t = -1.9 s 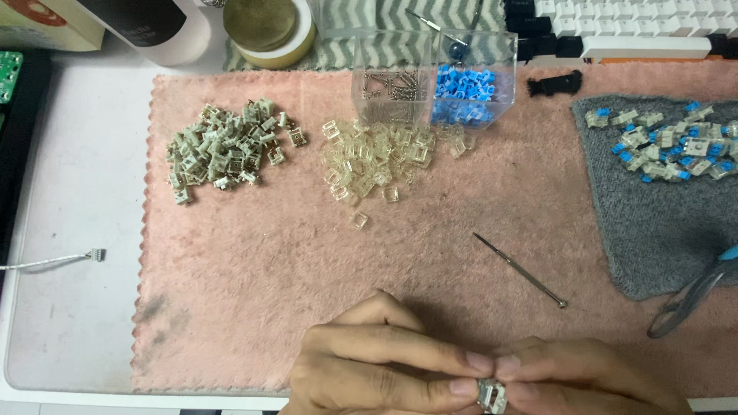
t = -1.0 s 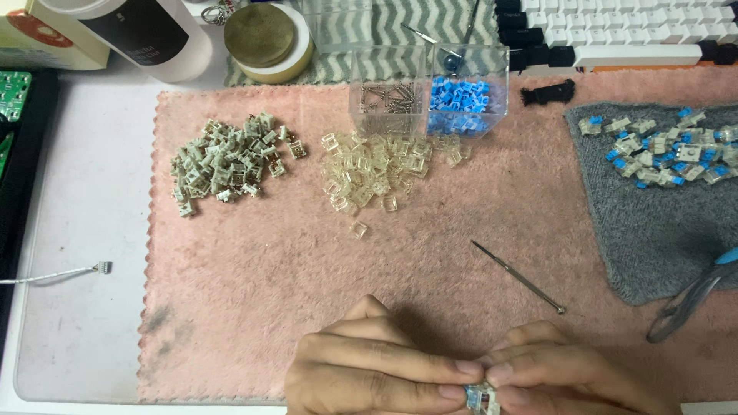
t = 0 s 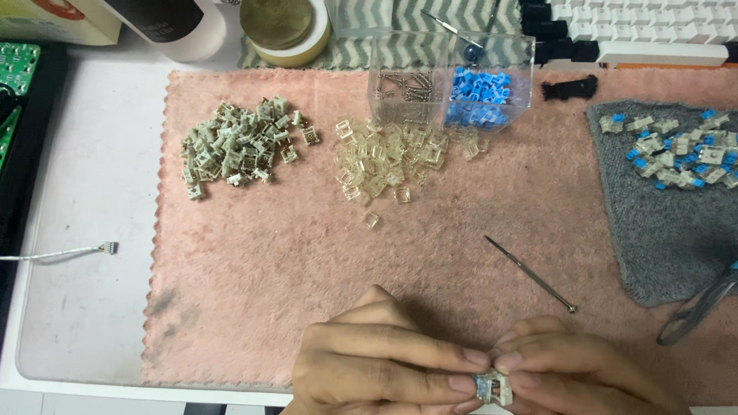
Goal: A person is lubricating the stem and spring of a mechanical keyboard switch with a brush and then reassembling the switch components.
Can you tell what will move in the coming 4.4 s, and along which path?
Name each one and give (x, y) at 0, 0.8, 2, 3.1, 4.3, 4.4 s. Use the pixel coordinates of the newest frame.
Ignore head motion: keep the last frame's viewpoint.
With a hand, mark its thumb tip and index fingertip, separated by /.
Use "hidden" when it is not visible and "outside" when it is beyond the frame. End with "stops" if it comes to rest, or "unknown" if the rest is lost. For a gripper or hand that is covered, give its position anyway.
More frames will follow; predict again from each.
assembled keyboard switch with blue stem: (494, 388) (489, 395) (490, 363) (483, 356) (522, 349) (525, 345)
left hand: (430, 408)/(469, 388) (393, 399)/(469, 367) (486, 375)/(492, 350) (486, 375)/(484, 343) outside/(507, 362) outside/(518, 355)
right hand: outside/(516, 377) outside/(508, 388) (523, 412)/(506, 366) (506, 366)/(497, 357) (525, 362)/(531, 327) (528, 361)/(532, 327)

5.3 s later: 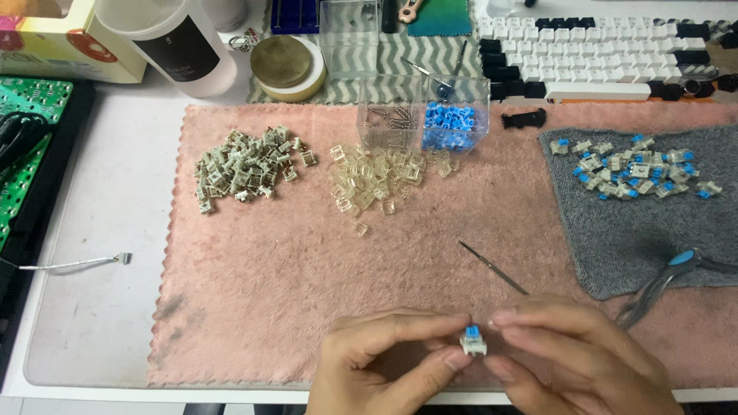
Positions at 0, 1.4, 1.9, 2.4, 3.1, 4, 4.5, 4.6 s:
blue and gray toothbrush: (666, 277) (666, 277) (666, 277) (666, 277) (666, 277) (646, 299) (683, 396) (671, 403)
beige switch bottom housing: hidden hidden hidden hidden hidden (360, 246) (430, 306) (435, 311)
right hand: (492, 364)/(508, 328) (665, 208)/(681, 202) (539, 225)/(543, 223) (413, 240)/(407, 231) (530, 266)/(524, 252) (700, 305)/(647, 266) (599, 357)/(680, 390) (580, 364)/(662, 391)

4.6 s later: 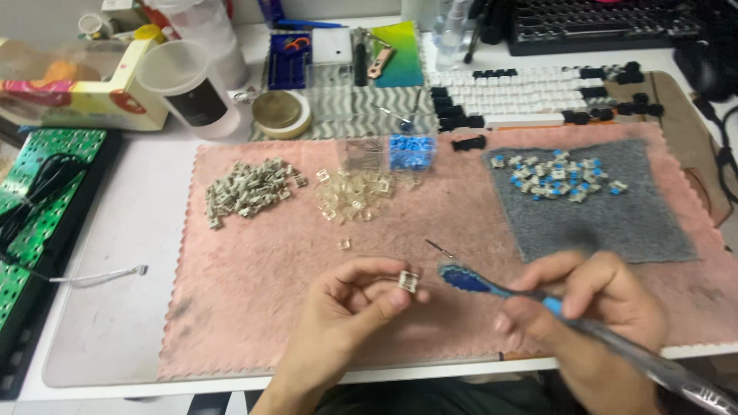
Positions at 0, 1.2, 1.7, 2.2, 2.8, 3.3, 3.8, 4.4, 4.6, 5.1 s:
blue and gray toothbrush: (579, 320) (473, 316) (471, 319) (475, 319) (480, 302) (485, 288) (493, 288) (479, 293) (493, 279) (491, 280)
beige switch bottom housing: (408, 281) (386, 269) hidden hidden hidden (389, 278) (379, 292) (378, 303) (377, 296) (374, 292)
left hand: (403, 298)/(405, 274) (388, 280)/(387, 237) (399, 284)/(398, 250) (395, 283)/(391, 264) (389, 289)/(363, 215) (396, 298)/(377, 230) (392, 303)/(381, 240) (389, 316)/(386, 244) (388, 306)/(379, 226) (385, 309)/(373, 223)
right hand: (516, 304)/(573, 313) (439, 288)/(441, 275) (438, 293)/(440, 281) (441, 298)/(445, 283) (428, 291)/(421, 281) (435, 299)/(422, 293) (441, 300)/(424, 294) (421, 305)/(413, 303) (429, 297)/(421, 299) (433, 295)/(423, 292)

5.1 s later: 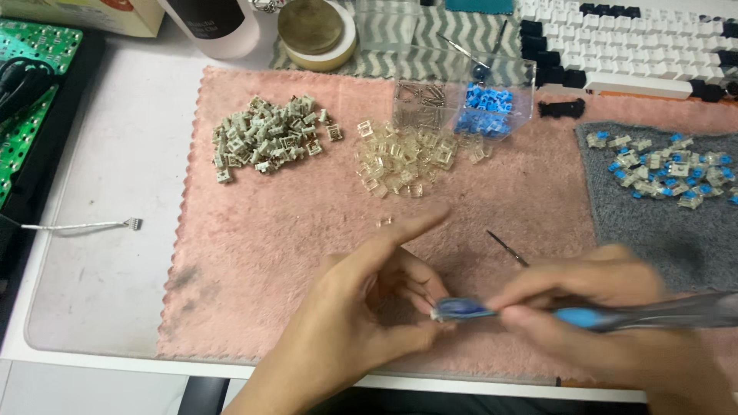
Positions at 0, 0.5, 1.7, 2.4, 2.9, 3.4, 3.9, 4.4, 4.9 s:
blue and gray toothbrush: (597, 318) (575, 288) (618, 325) (587, 414) (605, 405) (612, 410) (610, 395) (615, 387) (619, 400)
beige switch bottom housing: (438, 314) (385, 287) stops
beige switch bottom housing: hidden hidden (373, 217) (462, 331) (465, 347) (461, 344) (449, 310) (439, 279) (439, 266)
left hand: (446, 333)/(446, 217) (399, 314)/(389, 288) (370, 233)/(381, 201) (466, 366)/(450, 319) (472, 374)/(464, 331) (469, 367)/(459, 328) (465, 343)/(461, 316) (437, 303)/(447, 270) (442, 290)/(456, 259)
right hand: (504, 315)/(491, 309) (500, 280)/(492, 274) (542, 277)/(526, 243) (499, 363)/(476, 336) (507, 359)/(483, 337) (510, 362)/(485, 340) (507, 350)/(482, 331) (529, 326)/(505, 298) (528, 330)/(510, 303)

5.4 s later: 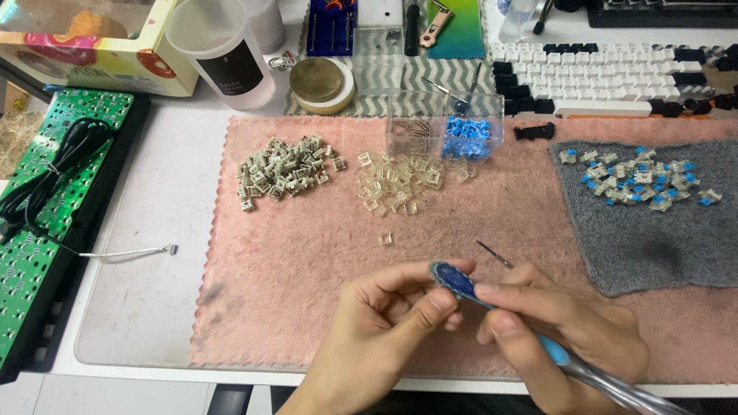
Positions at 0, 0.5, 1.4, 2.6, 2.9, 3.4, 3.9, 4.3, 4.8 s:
blue and gray toothbrush: (565, 360) (565, 361) (612, 318) (562, 312) (571, 313) (646, 384) (615, 399) (607, 390) (603, 380)
beige switch bottom housing: (439, 281) (424, 288) (395, 300) (372, 296) stops
beige switch bottom housing: hidden hidden hidden hidden (303, 180) (455, 281) (459, 303) (458, 294) (455, 292)
left hand: (452, 299)/(469, 272) (443, 294)/(448, 272) (397, 291)/(401, 271) (285, 197)/(296, 178) (300, 199)/(300, 192) (449, 307)/(454, 272) (460, 321)/(455, 278) (462, 315)/(456, 251) (464, 319)/(458, 253)
right hand: (498, 314)/(483, 286) (502, 316)/(491, 287) (529, 270)/(515, 247) (498, 262)/(484, 251) (506, 263)/(491, 248) (552, 312)/(530, 279) (522, 336)/(498, 303) (513, 325)/(488, 293) (512, 322)/(484, 295)

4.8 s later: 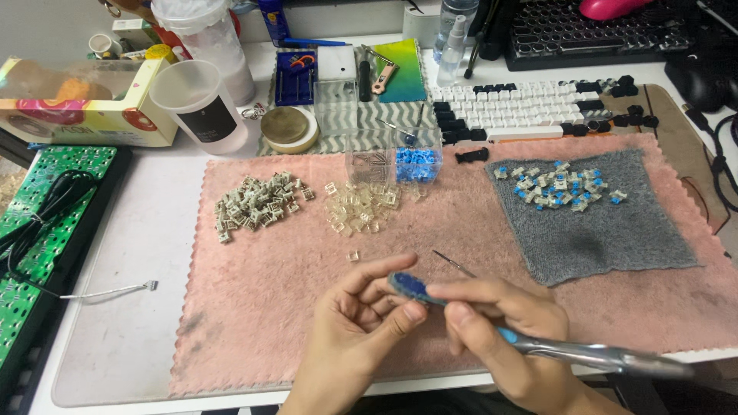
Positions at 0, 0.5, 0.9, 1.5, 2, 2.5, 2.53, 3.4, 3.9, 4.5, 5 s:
blue and gray toothbrush: (530, 345) (535, 338) (538, 326) (526, 342) (529, 340) (524, 334) (527, 332) (502, 297) (489, 293) (478, 300) (523, 301)
beige switch bottom housing: (413, 293) (410, 291) (411, 294) (393, 278) (384, 283) (386, 294) (391, 296) (328, 309) stops
beige switch bottom housing: (224, 236) (224, 236) (224, 236) (224, 236) (224, 236) (224, 236) (224, 236) (224, 236) (224, 236) (228, 233) (342, 255)
left hand: (421, 314)/(412, 259) (413, 306)/(411, 260) (416, 307)/(414, 263) (409, 294)/(399, 286) (404, 296)/(402, 276) (420, 316)/(415, 299) (414, 312)/(411, 292) (333, 337)/(314, 330) (271, 280)/(275, 262) (235, 241)/(230, 240) (329, 264)/(341, 251)
right hand: (457, 308)/(433, 289) (456, 304)/(435, 282) (456, 304)/(433, 290) (453, 306)/(435, 285) (451, 311)/(429, 291) (449, 313)/(426, 300) (451, 311)/(428, 297) (433, 268)/(420, 255) (427, 272)/(416, 260) (423, 279)/(410, 265) (460, 269)/(440, 247)

